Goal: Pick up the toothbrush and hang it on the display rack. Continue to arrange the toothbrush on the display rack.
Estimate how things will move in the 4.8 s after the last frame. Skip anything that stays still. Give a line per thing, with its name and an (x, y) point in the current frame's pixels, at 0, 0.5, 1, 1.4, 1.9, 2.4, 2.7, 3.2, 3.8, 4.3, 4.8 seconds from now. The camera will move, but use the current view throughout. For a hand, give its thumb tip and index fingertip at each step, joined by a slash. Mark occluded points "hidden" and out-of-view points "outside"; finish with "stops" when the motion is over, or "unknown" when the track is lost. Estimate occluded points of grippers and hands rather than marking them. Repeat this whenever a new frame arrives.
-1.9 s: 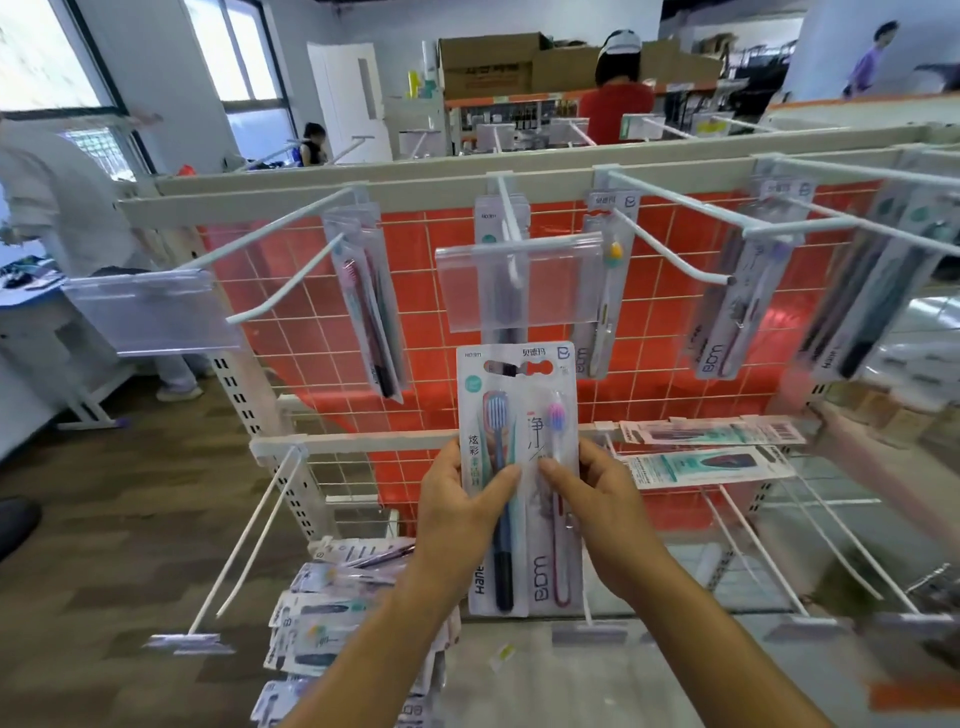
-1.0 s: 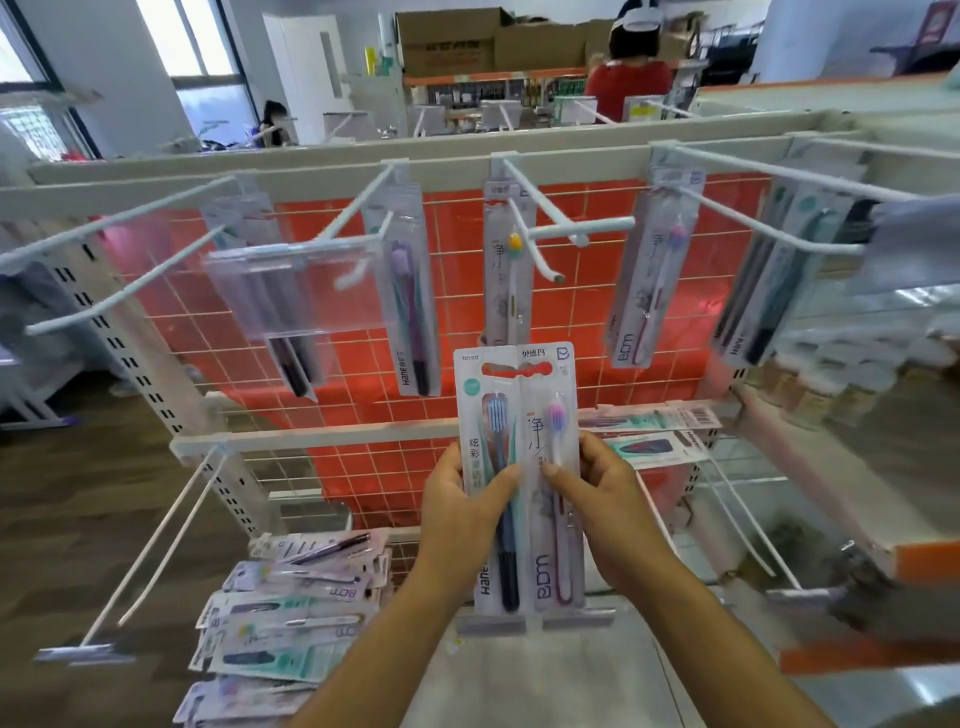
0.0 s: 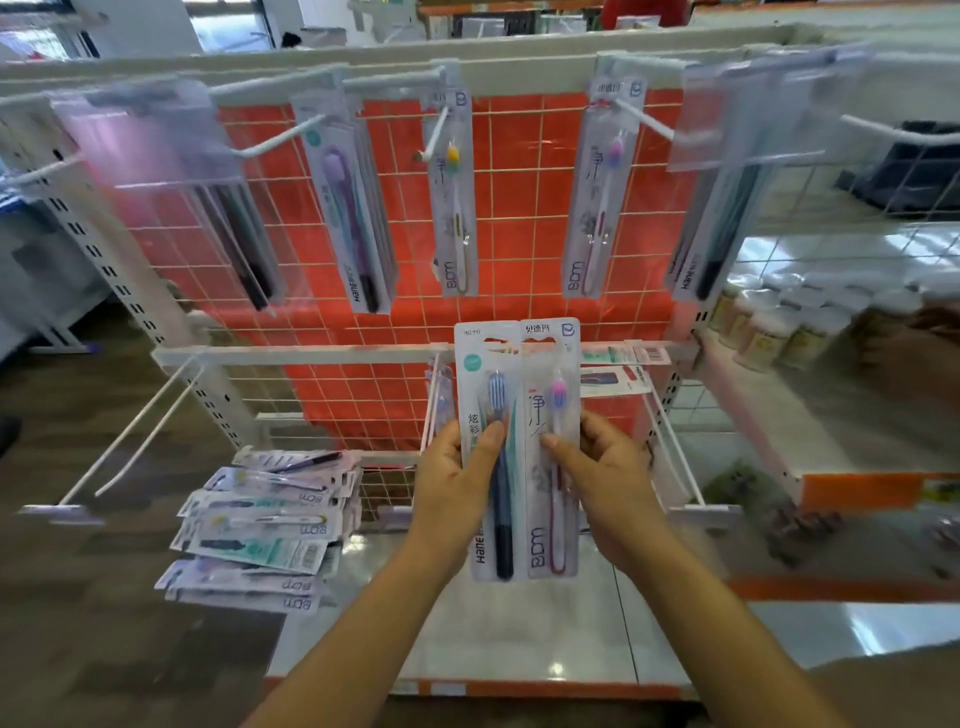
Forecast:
blue toothbrush in white Hane pack: (492, 450) (452, 544) (472, 562) (487, 554) (490, 549) (484, 556) (486, 549) (488, 548) (492, 517) (496, 484) (493, 436)
pink toothbrush in BDM pack: (552, 449) (511, 538) (519, 556) (526, 549) (528, 545) (535, 543) (541, 541) (534, 542) (536, 529) (538, 508) (533, 478)
left hand: (503, 418)/(510, 408) (459, 529)/(466, 507) (477, 566)/(480, 553) (492, 560)/(494, 556) (491, 550)/(499, 545) (483, 553)/(491, 546) (488, 547)/(496, 542) (489, 559)/(496, 539) (492, 516)/(495, 508) (501, 486)/(493, 472) (500, 427)/(495, 430)
right hand: (542, 429)/(534, 410) (498, 533)/(489, 509) (503, 560)/(502, 545) (512, 553)/(514, 541) (515, 543)/(520, 532) (524, 542)/(527, 527) (531, 539)/(538, 525) (523, 538)/(529, 525) (527, 525)/(532, 512) (530, 504)/(535, 489) (526, 473)/(532, 459)

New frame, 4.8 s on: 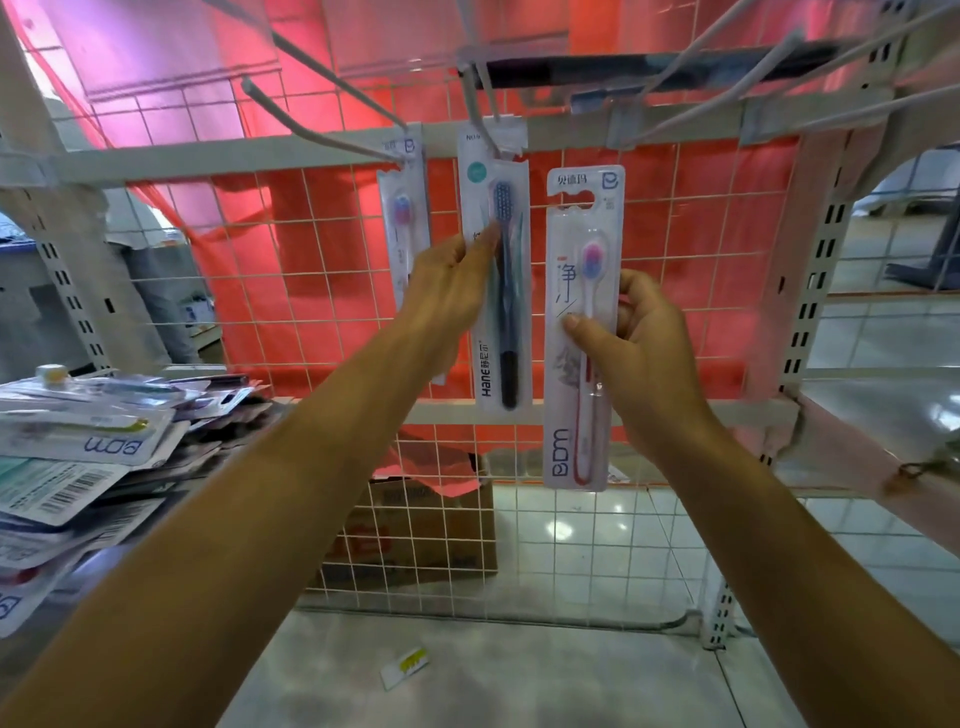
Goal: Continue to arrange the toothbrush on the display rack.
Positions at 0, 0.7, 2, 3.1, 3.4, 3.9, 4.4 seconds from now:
pink toothbrush in BDM pack: (581, 330) (617, 359) (562, 397) hidden hidden outside hidden
left hand: (507, 213)/(501, 265) (493, 230)/(506, 271) (562, 335)/(552, 367) unknown
right hand: (565, 312)/(576, 283) (600, 331)/(612, 305) (555, 330)/(539, 354) unknown

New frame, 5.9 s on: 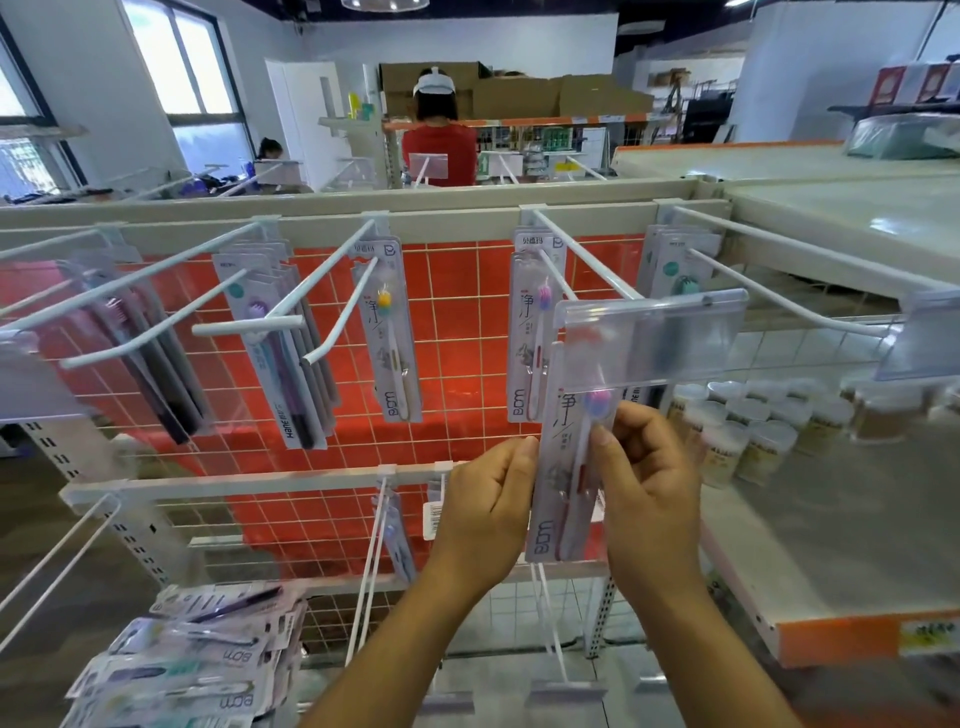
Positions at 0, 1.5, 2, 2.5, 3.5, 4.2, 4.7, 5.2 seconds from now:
pink toothbrush in BDM pack: (573, 435) hidden hidden (542, 331) stops
blue toothbrush in white Hane pack: (434, 519) (434, 519) (434, 519) (434, 519) (499, 493) (497, 535) (480, 535) (479, 517)
blue toothbrush in white Hane pack: (566, 484) (566, 484) (566, 484) (566, 484) (541, 489) (550, 520) (540, 526) (528, 505)
left hand: (534, 435)/(563, 459) (472, 462)/(490, 469) (474, 452)/(487, 456) (501, 508)/(496, 475) (510, 540)/(519, 509) (509, 556)/(520, 550) (484, 551)/(498, 539) (485, 537)/(494, 529)

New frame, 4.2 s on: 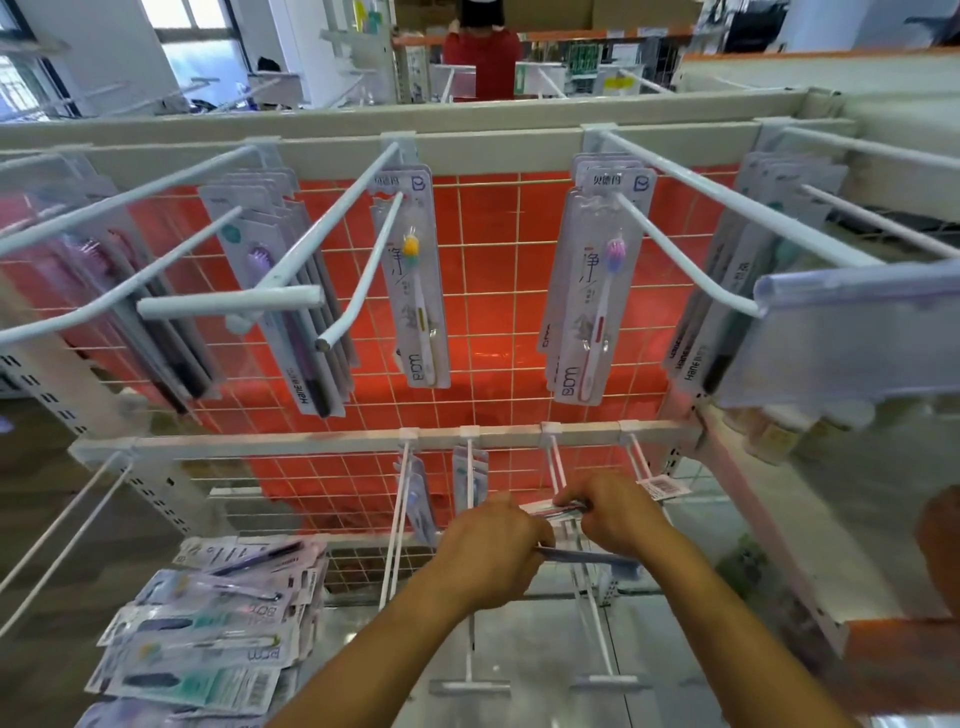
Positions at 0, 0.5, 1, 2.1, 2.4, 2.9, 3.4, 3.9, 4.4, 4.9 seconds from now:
blue toothbrush in white Hane pack: (562, 552) (548, 550) (547, 530) (509, 485) (486, 457) (484, 453) (495, 457) (504, 467) (466, 499) (342, 537)
blue toothbrush in white Hane pack: (593, 500) (582, 506) (574, 487) (580, 421) (547, 448) (534, 462) (541, 462) (561, 470) (529, 491) (420, 521)
left hand: (548, 539)/(558, 531) (523, 537)/(537, 522) (524, 522)/(533, 510) (476, 507)/(493, 505) (475, 482)/(487, 468) (517, 487)/(498, 449) (537, 491)/(515, 451) (561, 501)/(528, 466) (518, 531)/(494, 497) (395, 560)/(365, 536)
right hand: (585, 513)/(553, 497) (588, 507)/(552, 506) (571, 479)/(557, 492) (597, 411)/(573, 408) (569, 431)/(540, 431) (556, 436)/(531, 426) (555, 454)/(543, 438) (570, 485)/(566, 458) (535, 510)/(529, 481) (415, 540)/(410, 523)

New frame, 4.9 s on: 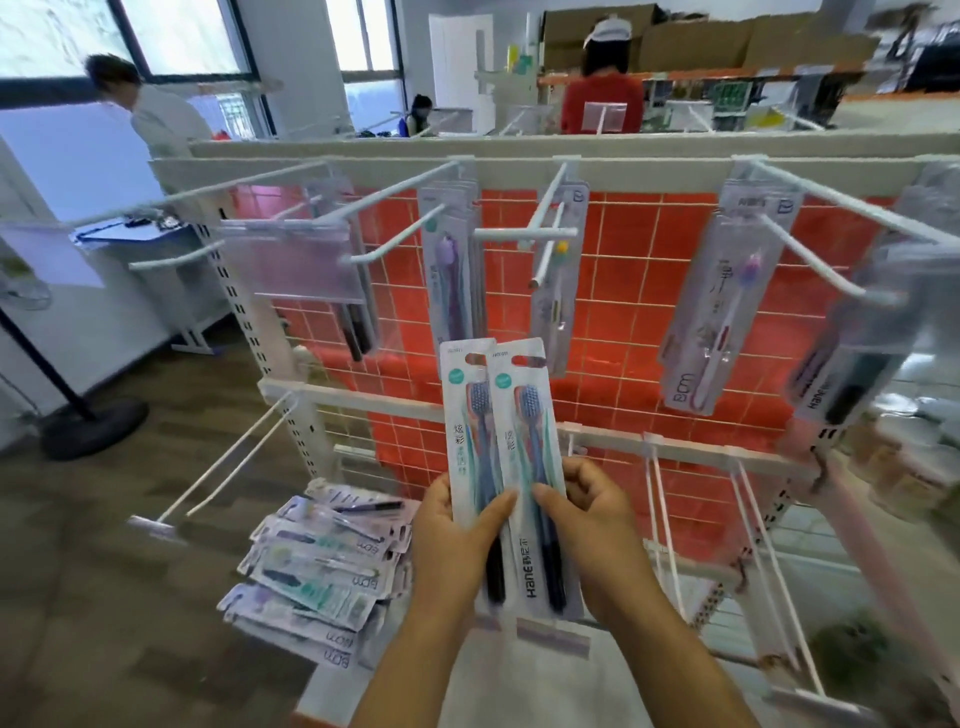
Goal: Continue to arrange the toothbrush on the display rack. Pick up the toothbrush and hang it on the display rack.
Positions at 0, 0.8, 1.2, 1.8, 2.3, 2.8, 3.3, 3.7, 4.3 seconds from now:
blue toothbrush in white Hane pack: (473, 470) (374, 467) (313, 459) (262, 456) (273, 460) (354, 475) (444, 533) (418, 545) (339, 581)
blue toothbrush in white Hane pack: (533, 476) (425, 475) (363, 467) (312, 460) (322, 465) (407, 492) (509, 549) (479, 561) (391, 595)
left hand: (514, 495)/(491, 472) (410, 489)/(397, 467) (349, 480)/(340, 460) (298, 473)/(292, 455) (303, 477)/(301, 463) (385, 496)/(377, 480) (480, 559)/(462, 539) (453, 571)/(438, 551) (370, 612)/(365, 588)
right hand: (532, 483)/(531, 468) (424, 487)/(421, 460) (363, 486)/(359, 456) (319, 466)/(307, 449) (307, 475)/(315, 462) (398, 504)/(397, 478) (502, 565)/(498, 537) (485, 571)/(471, 549) (392, 619)/(385, 587)

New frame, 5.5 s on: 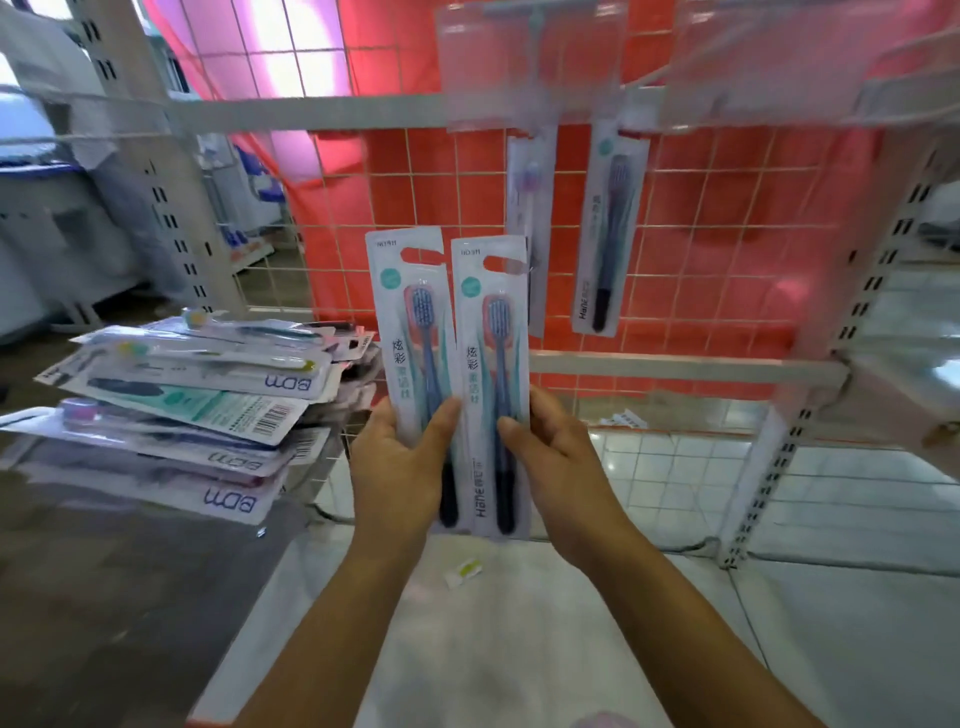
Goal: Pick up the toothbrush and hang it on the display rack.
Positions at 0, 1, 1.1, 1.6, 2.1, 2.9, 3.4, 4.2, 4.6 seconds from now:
blue toothbrush in white Hane pack: (418, 378) (542, 355) (555, 337) (571, 327) (567, 335) (535, 359) (555, 361) (579, 339) (631, 336)
blue toothbrush in white Hane pack: (494, 386) (628, 357) (647, 338) (691, 324) (670, 297) (629, 247) (616, 233) (644, 241) hidden
left hand: (453, 394)/(439, 391) (572, 380)/(564, 363) (589, 370)/(580, 350) (600, 358)/(595, 337) (596, 367)/(589, 341) (561, 384)/(553, 366) (577, 386)/(573, 372) (606, 367)/(593, 353) (646, 381)/(637, 337)
right hand: (499, 415)/(481, 381) (628, 380)/(624, 357) (650, 367)/(645, 344) (687, 361)/(681, 328) (670, 331)/(668, 305) (630, 272)/(618, 271) (611, 245)/(606, 256) (635, 326)/(605, 329) (640, 344)/(619, 330)

